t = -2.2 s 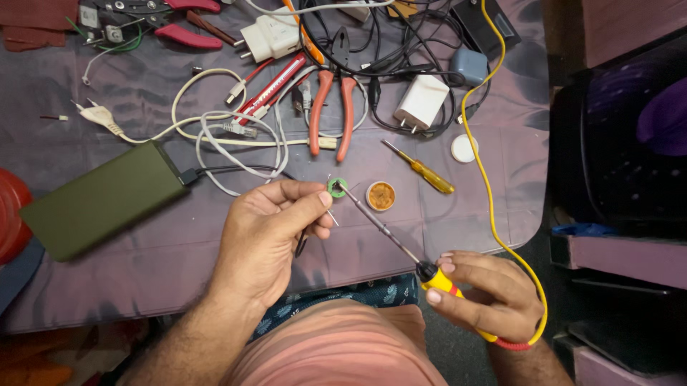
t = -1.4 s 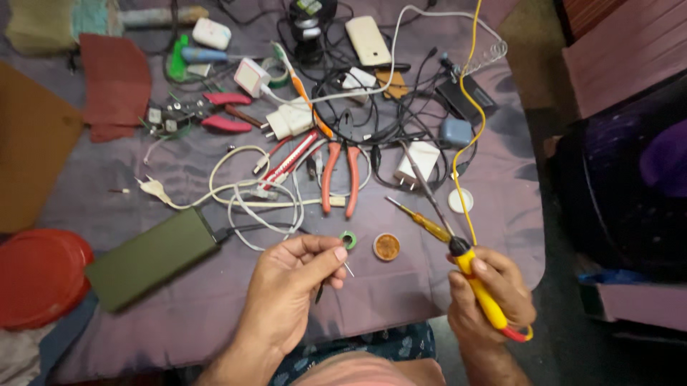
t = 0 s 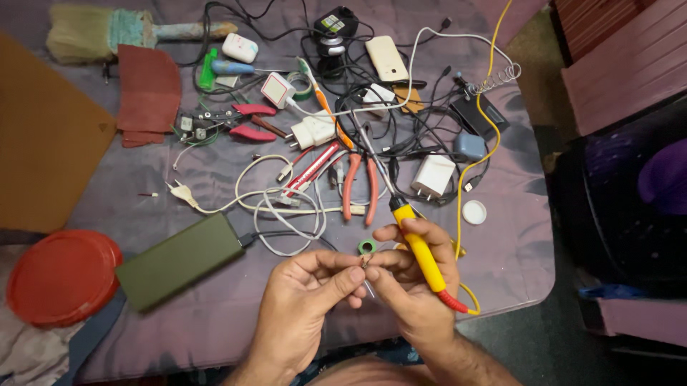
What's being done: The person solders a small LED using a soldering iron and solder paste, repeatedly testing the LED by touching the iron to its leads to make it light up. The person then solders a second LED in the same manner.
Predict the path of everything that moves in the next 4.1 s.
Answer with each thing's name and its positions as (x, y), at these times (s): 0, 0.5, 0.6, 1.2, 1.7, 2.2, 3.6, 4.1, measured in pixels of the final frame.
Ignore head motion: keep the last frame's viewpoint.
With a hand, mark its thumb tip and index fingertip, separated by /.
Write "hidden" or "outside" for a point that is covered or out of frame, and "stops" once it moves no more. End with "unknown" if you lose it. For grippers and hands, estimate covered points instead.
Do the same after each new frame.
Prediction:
small flashing LED: (364, 264) (361, 262) (361, 262) (362, 263) (363, 266) (365, 266) (369, 278) (380, 294)
left hand: (354, 275)/(358, 266) (351, 273)/(353, 266) (351, 272)/(349, 268) (354, 274)/(346, 269) (351, 274)/(340, 264) (351, 275)/(344, 264) (347, 277)/(351, 267) (352, 295)/(357, 284)
right hand: (373, 271)/(408, 223) (369, 270)/(406, 219) (369, 270)/(407, 219) (370, 269)/(409, 218) (371, 273)/(410, 221) (373, 270)/(412, 218) (377, 282)/(404, 223) (388, 295)/(395, 225)

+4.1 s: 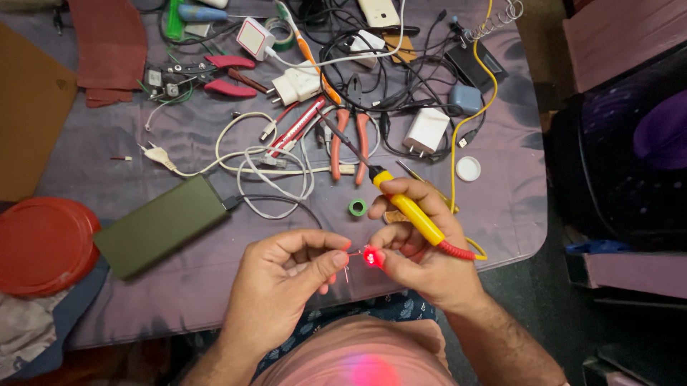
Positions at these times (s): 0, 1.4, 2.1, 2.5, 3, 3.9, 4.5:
yellow soldering iron: (386, 183) (387, 184) (401, 179) (403, 180) (406, 179) (409, 184) (404, 185)
small flashing LED: (371, 257) (367, 250) (372, 249) (367, 246) (368, 243) (365, 251) (362, 254)
left hand: (341, 259)/(347, 248) (362, 261)/(360, 251) (356, 261)/(358, 248) (361, 256)/(360, 243) (357, 255)/(353, 233) (347, 254)/(356, 250) (349, 259)/(352, 254)
right hand: (379, 259)/(387, 186) (376, 259)/(387, 188) (381, 250)/(406, 185) (377, 247)/(408, 186) (376, 248)/(409, 185) (365, 268)/(406, 198) (366, 259)/(401, 197)

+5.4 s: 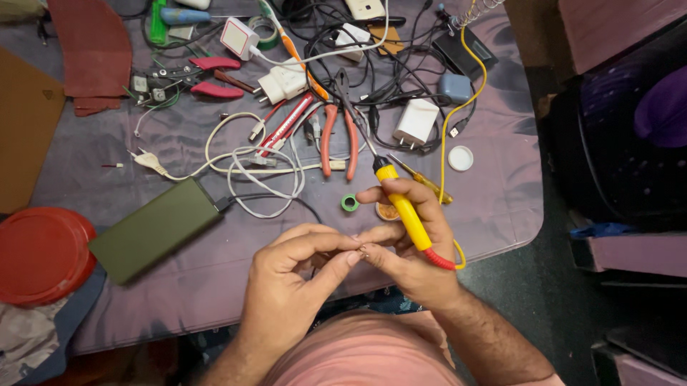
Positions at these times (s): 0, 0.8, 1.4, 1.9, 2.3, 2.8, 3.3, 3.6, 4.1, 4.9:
yellow soldering iron: (388, 176) (383, 176) (399, 208) (397, 204) (390, 205) (397, 202) (390, 208) (391, 204) (393, 197) (385, 208)
left hand: (352, 259)/(354, 244) (349, 250)/(348, 239) (359, 249)/(354, 233) (363, 249)/(358, 233) (360, 248)/(355, 234) (358, 245)/(352, 231) (361, 246)/(356, 232) (364, 249)/(355, 238) (358, 244)/(352, 232) (361, 255)/(357, 240)
right hand: (364, 248)/(388, 187) (358, 252)/(383, 186) (373, 249)/(397, 221) (376, 240)/(395, 219) (374, 239)/(384, 220) (376, 240)/(394, 213) (373, 239)/(384, 220) (375, 234)/(388, 216) (378, 240)/(392, 207) (376, 245)/(383, 227)

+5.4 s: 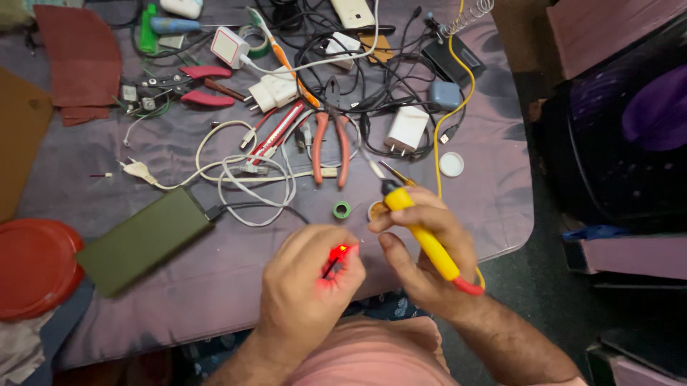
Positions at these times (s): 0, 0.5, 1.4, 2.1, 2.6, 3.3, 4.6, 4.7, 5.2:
yellow soldering iron: (399, 199) (386, 231) (383, 210) (395, 196) (491, 219) (508, 257) (495, 275) stops
small flashing LED: (342, 249) (352, 259) (358, 253) (361, 243) (334, 223) (324, 221) (329, 225) stops
black USB cable with bare leads: (286, 207) (281, 208) (283, 208) (285, 206) (275, 203) (269, 207) stops
left hand: (351, 252)/(346, 240) (359, 269)/(361, 265) (363, 259)/(360, 242) (356, 250)/(354, 244) (329, 229)/(326, 221) (321, 230)/(309, 221) (327, 237)/(317, 226) (329, 240)/(319, 227) (330, 242)/(323, 230)
right hand: (383, 236)/(399, 216) (376, 258)/(382, 253) (381, 248)/(383, 228) (387, 234)/(393, 212) (509, 256)/(507, 214) (536, 271)/(519, 242) (489, 290)/(501, 266) (486, 290)/(496, 265) (491, 286)/(500, 260)

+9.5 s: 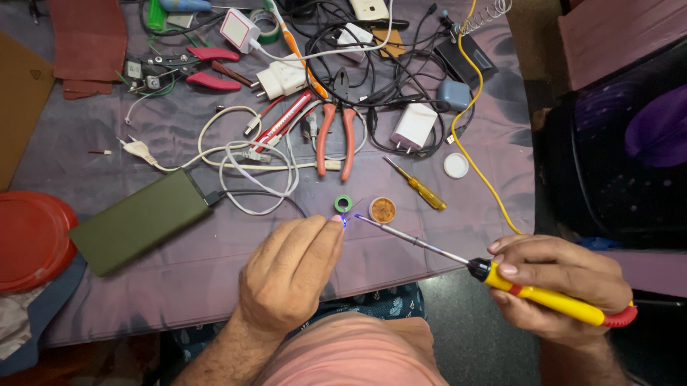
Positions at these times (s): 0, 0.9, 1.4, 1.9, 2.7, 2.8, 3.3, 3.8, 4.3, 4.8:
yellow soldering iron: (497, 276) (499, 274) (498, 268) (491, 263) (481, 283) (481, 282) (490, 265) (436, 200) (465, 241) (465, 281)
small flashing LED: (343, 221) (341, 219) (337, 219) (327, 212) (334, 216) (331, 216) (326, 208) (321, 204) (296, 194) (301, 201)
black USB cable with bare leads: (286, 197) (286, 196) (283, 197) (269, 192) (280, 196) (278, 198) (272, 195) (273, 193) (260, 193) (264, 195)
left hand: (340, 232)/(332, 219) (338, 231)/(330, 219) (331, 231)/(322, 221) (320, 224)/(308, 211) (324, 228)/(313, 214) (324, 228)/(313, 214) (320, 220)/(316, 210) (314, 212)/(322, 204) (295, 204)/(292, 194) (299, 208)/(284, 199)
right hand: (491, 286)/(504, 263) (495, 287)/(507, 261) (492, 282)/(508, 256) (484, 278)/(498, 253) (475, 290)/(492, 269) (476, 292)/(490, 269) (480, 274)/(498, 250) (431, 213)/(451, 192) (462, 252)/(478, 229) (458, 294)/(480, 266)

